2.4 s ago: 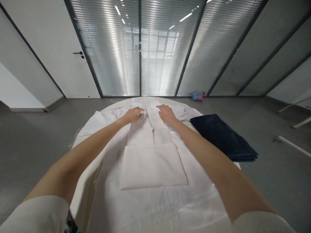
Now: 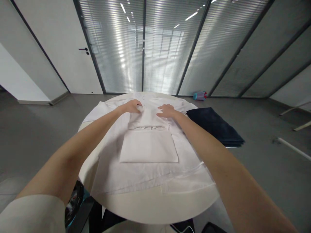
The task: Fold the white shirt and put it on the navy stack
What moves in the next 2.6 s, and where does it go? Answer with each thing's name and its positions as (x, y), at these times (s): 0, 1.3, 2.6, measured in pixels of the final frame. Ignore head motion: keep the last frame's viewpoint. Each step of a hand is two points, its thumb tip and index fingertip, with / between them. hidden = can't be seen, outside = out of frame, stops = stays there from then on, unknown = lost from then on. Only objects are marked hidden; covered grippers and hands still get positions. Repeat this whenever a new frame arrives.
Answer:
white shirt: (150, 135) (154, 148) hidden
right hand: (157, 116)/(158, 109) (161, 140)/(164, 132) unknown

